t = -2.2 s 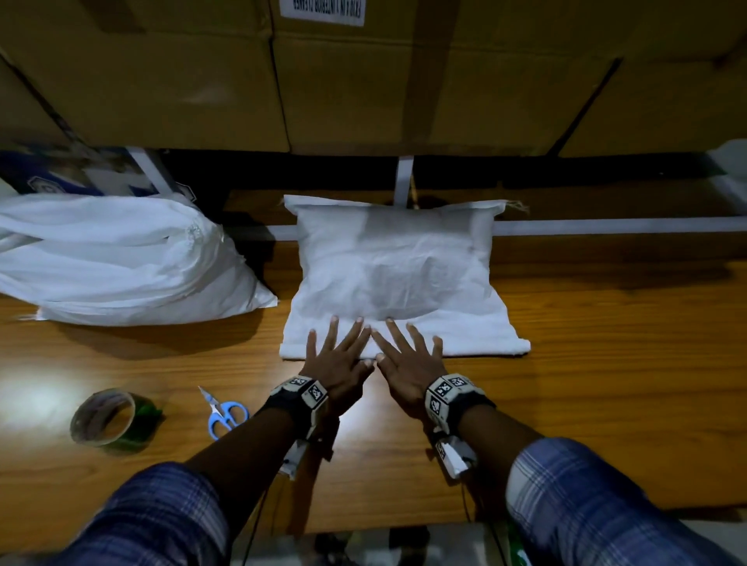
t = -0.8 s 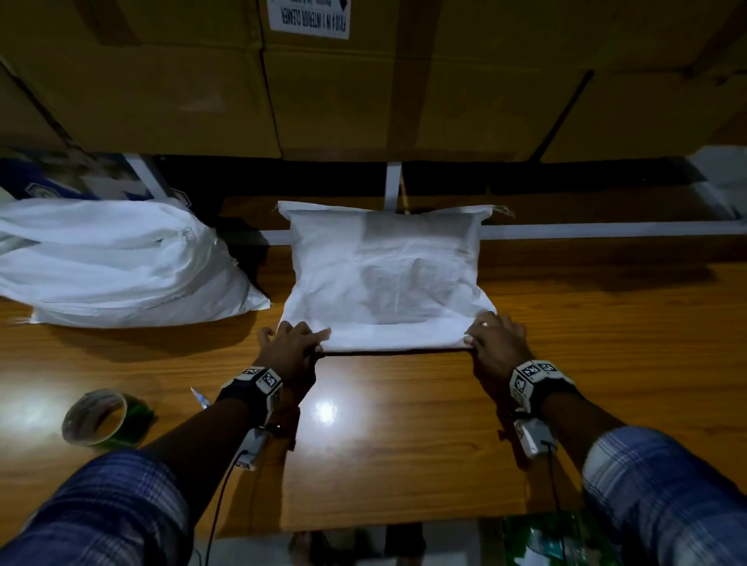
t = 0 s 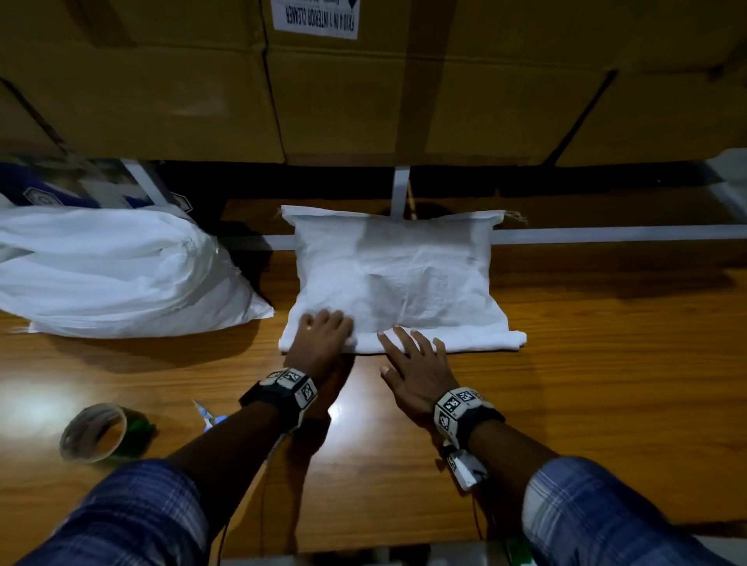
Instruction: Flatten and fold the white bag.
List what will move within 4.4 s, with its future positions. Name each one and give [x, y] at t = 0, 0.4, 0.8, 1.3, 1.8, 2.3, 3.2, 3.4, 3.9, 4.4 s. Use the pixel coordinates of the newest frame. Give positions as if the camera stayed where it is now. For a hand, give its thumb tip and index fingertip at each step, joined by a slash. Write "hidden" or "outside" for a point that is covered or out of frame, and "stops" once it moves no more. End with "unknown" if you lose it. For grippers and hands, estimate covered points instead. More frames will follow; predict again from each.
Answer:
left hand: [346, 345]/[348, 332] [372, 362]/[367, 327] [361, 363]/[366, 329] [343, 376]/[325, 333] [347, 380]/[331, 339] [349, 379]/[332, 338] [346, 375]/[333, 342] [363, 364]/[335, 344] [382, 384]/[369, 351] [368, 389]/[359, 346]
right hand: [384, 365]/[382, 334] [390, 361]/[384, 333] [470, 355]/[464, 329] [467, 353]/[470, 327] [470, 361]/[474, 332] [471, 365]/[476, 334] [469, 363]/[476, 335] [459, 356]/[472, 331] [404, 385]/[403, 347] [477, 368]/[479, 338]

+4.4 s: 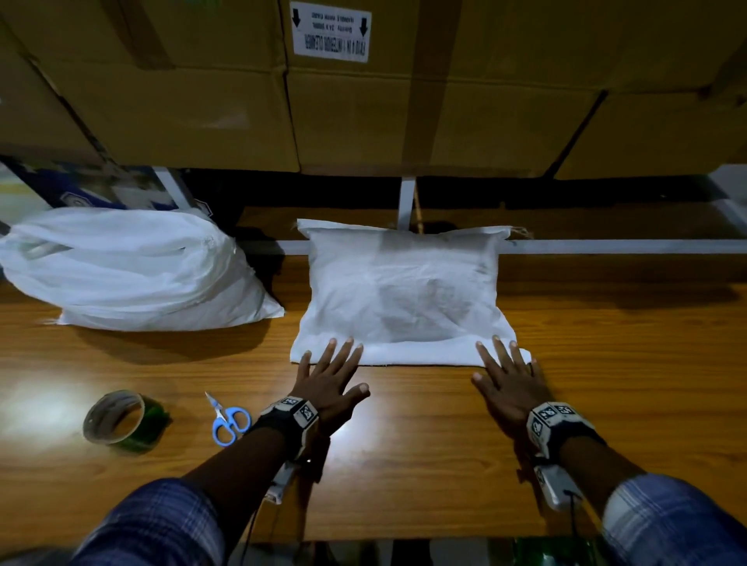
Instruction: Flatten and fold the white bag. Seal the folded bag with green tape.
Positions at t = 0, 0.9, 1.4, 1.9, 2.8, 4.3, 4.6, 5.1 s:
green tape roll: [125, 421] [134, 427] [202, 388] [361, 397] [422, 404] [508, 381] [510, 376] [553, 371]
left hand: [370, 386]/[362, 346] [142, 460]/[155, 391] [217, 413]/[209, 359] [347, 387]/[347, 362] [355, 373]/[358, 383] [291, 347]/[292, 359] [285, 345]/[288, 355] [274, 343]/[278, 352]
right hand: [476, 370]/[479, 342] [428, 372]/[430, 344] [362, 414]/[355, 391] [371, 419]/[366, 404] [402, 394]/[422, 407] [477, 363]/[525, 370] [513, 355]/[514, 363] [543, 337]/[556, 359]

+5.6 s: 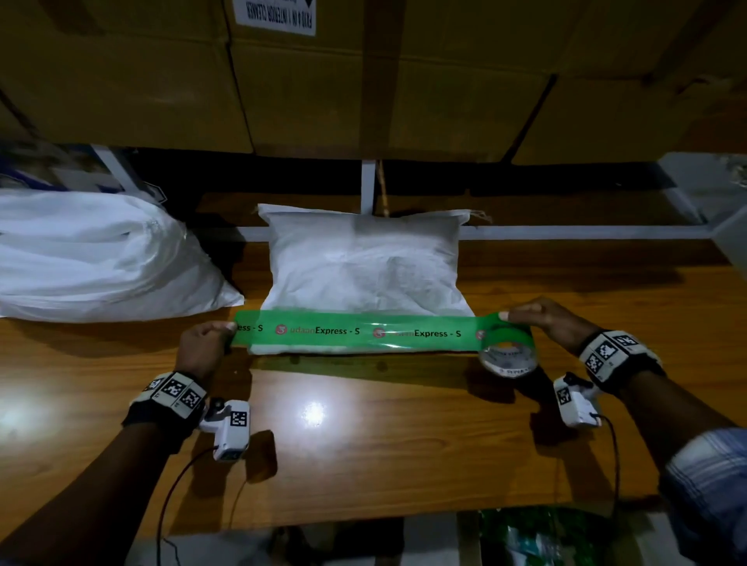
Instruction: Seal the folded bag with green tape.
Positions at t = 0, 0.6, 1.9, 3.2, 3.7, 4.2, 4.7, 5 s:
green tape roll: [507, 345] [521, 339] [508, 335] [511, 332] [511, 332] [508, 327] [521, 328] [513, 333]
left hand: [232, 326]/[235, 332] [227, 326]/[230, 331] [242, 339]/[242, 344] [327, 367]/[326, 335] [322, 365]/[322, 329] [303, 354]/[290, 321] [301, 355]/[290, 322] [296, 356]/[274, 321]
right hand: [497, 318]/[498, 332] [504, 315]/[521, 336] [483, 322]/[507, 326] [326, 361]/[334, 330] [438, 346]/[456, 321] [514, 344]/[522, 295] [515, 347]/[519, 296] [425, 351]/[427, 306]

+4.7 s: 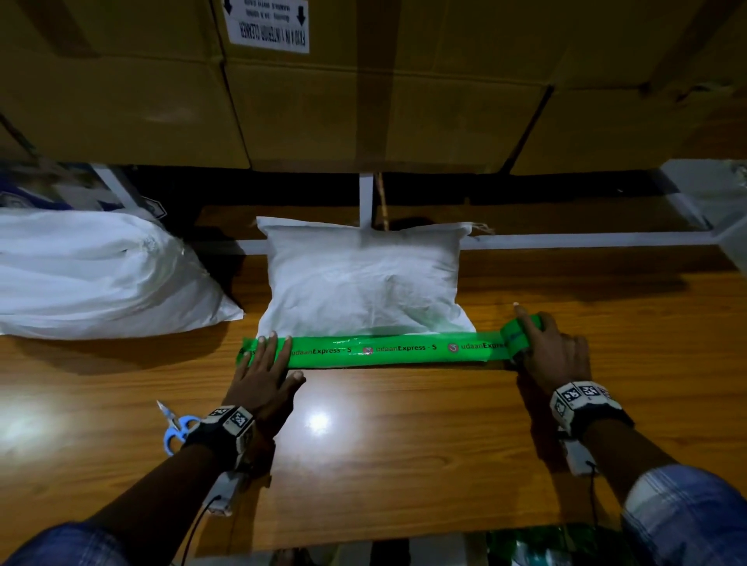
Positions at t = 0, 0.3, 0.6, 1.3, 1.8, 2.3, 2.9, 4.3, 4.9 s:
flat white woven bag: [363, 294] [364, 294] [365, 294] [370, 296] [367, 297] [364, 300] [362, 303] [361, 311] [361, 311]
green tape roll: [523, 340] [515, 346] [515, 346] [515, 346] [515, 346] [514, 348] [530, 351] [522, 355] [538, 344]
left hand: [300, 370]/[288, 336] [294, 372]/[272, 335] [284, 364]/[267, 344] [269, 350]/[253, 329] [264, 355]/[257, 340] [286, 384]/[277, 355] [263, 380]/[276, 361] [501, 365]/[526, 324] [510, 362]/[536, 314]
right hand: [518, 360]/[521, 307] [425, 365]/[426, 319] [406, 362]/[416, 334] [501, 358]/[509, 310] [454, 370]/[469, 341] [526, 366]/[533, 320] [541, 370]/[544, 324] [541, 363]/[536, 329] [550, 354]/[570, 330]

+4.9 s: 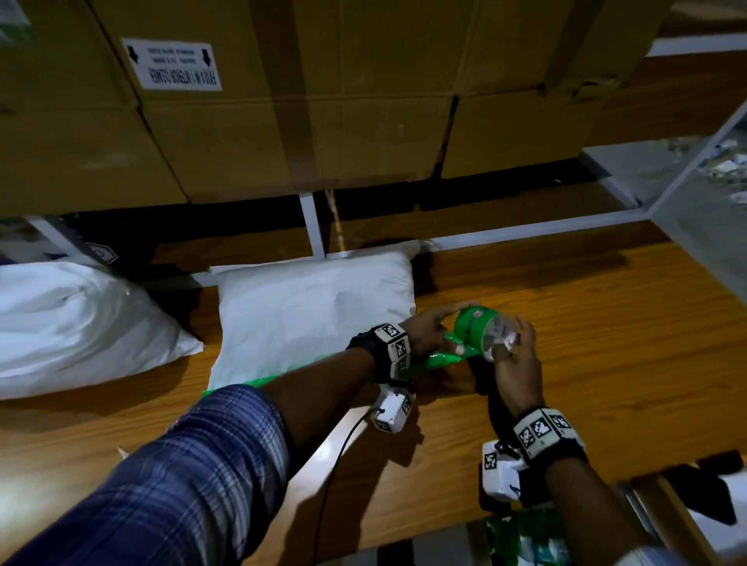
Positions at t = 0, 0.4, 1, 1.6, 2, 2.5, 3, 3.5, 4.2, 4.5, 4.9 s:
flat white woven bag: [315, 326] [320, 322] [378, 291] [382, 290] [345, 245] [364, 333] [365, 337] [354, 326] stops
green tape roll: [486, 333] [495, 292] outside [100, 159] [72, 203] [159, 375] [170, 410] [184, 411] [200, 402] [185, 403] [180, 428]
left hand: [459, 354]/[478, 304] [482, 324]/[481, 263] [444, 99]/outside [138, 180]/[132, 165] [134, 213]/[126, 217] [199, 378]/[200, 377] [212, 396]/[218, 399] [208, 394]/[164, 439] [222, 423]/[169, 405] [215, 413]/[155, 418] [214, 442]/[200, 454]

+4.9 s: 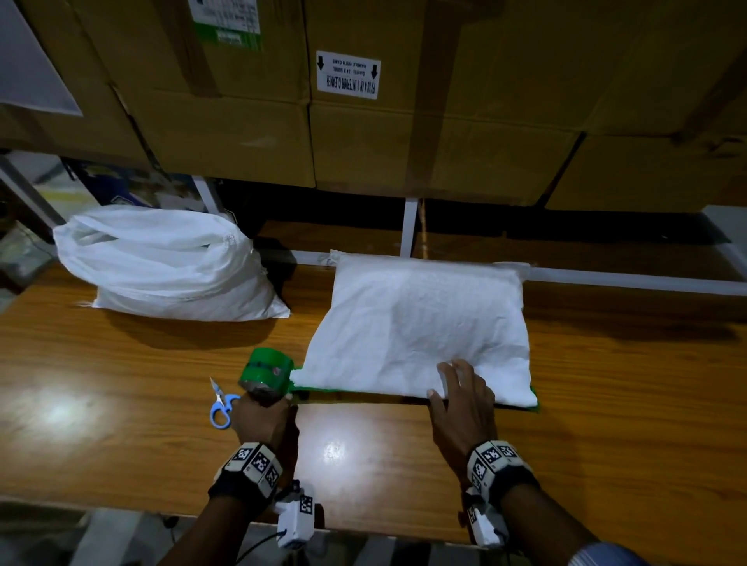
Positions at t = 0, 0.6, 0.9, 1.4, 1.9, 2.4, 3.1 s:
left hand: [291, 396]/[276, 403] [410, 391]/[399, 359] [406, 394]/[399, 366] [396, 394]/[397, 369] [389, 388]/[393, 365] [388, 388]/[390, 367] [376, 385]/[372, 360]
right hand: [433, 388]/[441, 366] [411, 387]/[410, 362] [409, 396]/[411, 370] [485, 396]/[486, 375] [405, 406]/[401, 378] [494, 380]/[487, 378] [396, 401]/[394, 374]

